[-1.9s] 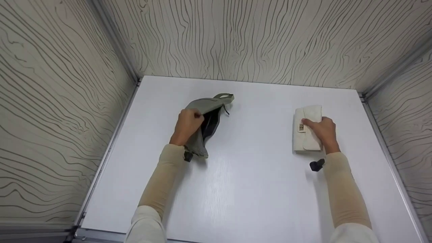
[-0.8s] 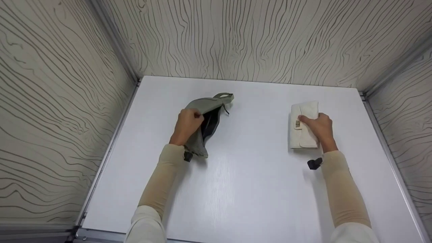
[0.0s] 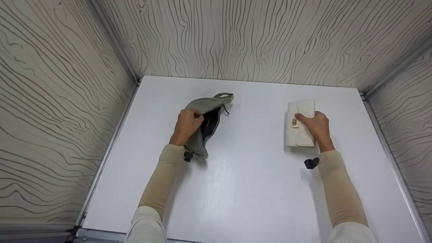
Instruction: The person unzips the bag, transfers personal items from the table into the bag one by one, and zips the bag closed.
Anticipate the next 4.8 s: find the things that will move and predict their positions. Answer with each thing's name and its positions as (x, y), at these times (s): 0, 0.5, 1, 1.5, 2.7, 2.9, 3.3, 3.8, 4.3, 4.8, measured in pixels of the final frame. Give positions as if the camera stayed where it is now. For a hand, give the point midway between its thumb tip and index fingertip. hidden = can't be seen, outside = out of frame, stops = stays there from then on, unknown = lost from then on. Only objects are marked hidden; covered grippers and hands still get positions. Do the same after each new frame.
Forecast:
white wallet with metal clasp: (300, 124) (298, 123) (296, 123) (293, 123) (285, 121) (282, 122) (277, 120) (274, 120) (270, 120) (266, 120)
right hand: (307, 120) (305, 120) (302, 120) (299, 119) (292, 118) (289, 118) (284, 117) (281, 117) (277, 117) (273, 116)

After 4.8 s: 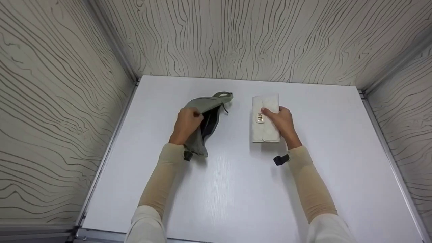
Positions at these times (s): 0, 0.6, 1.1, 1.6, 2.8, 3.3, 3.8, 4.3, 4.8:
white wallet with metal clasp: (265, 119) (261, 120) (257, 120) (253, 122) (241, 126) (235, 127) (230, 128) (226, 128) (222, 126)
right hand: (272, 115) (267, 116) (263, 116) (259, 118) (246, 123) (240, 124) (234, 126) (230, 126) (226, 124)

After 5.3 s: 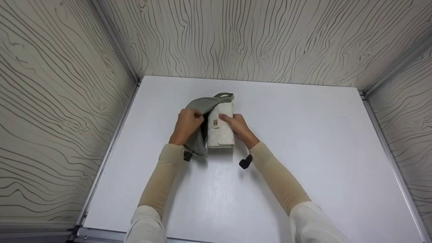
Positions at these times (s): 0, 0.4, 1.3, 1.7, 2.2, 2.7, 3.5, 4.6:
white wallet with metal clasp: (221, 125) (219, 124) (218, 123) (217, 122) (215, 122) (215, 122) (215, 125) (212, 124)
right hand: (225, 123) (225, 122) (225, 120) (223, 119) (222, 119) (221, 120) (220, 123) (216, 121)

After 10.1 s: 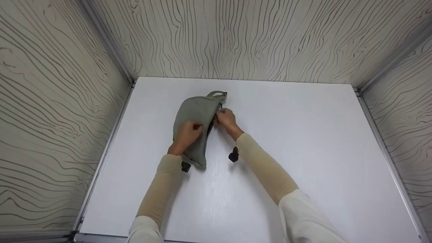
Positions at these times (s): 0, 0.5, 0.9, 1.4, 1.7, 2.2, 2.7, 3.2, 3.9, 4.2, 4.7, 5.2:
olive green waist bag: (196, 127) (197, 128) (197, 128) (195, 128) (195, 129) (195, 130) (198, 130) (200, 126) (209, 120) (215, 118) (223, 117) (230, 118)
left hand: (208, 132) (196, 133) (184, 134) (182, 141) (184, 146) (186, 148) (185, 146) (186, 140) (190, 128) (194, 125) (202, 120) (209, 118)
right hand: (222, 120) (226, 108) (222, 105) (220, 108) (222, 110) (222, 111) (229, 114) (235, 116) (246, 121) (252, 123) (261, 128) (268, 133)

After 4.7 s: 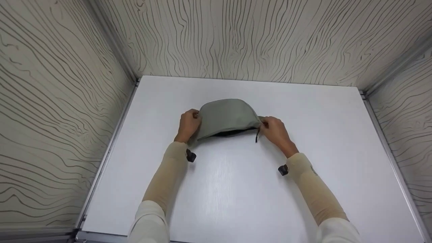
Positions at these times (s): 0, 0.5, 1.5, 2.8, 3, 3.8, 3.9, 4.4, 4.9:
olive green waist bag: (227, 118) (234, 119) (238, 122) (233, 122) stops
left hand: (205, 120) (212, 118) (220, 121) (266, 151) stops
right hand: (265, 130) (273, 135) (277, 140) stops

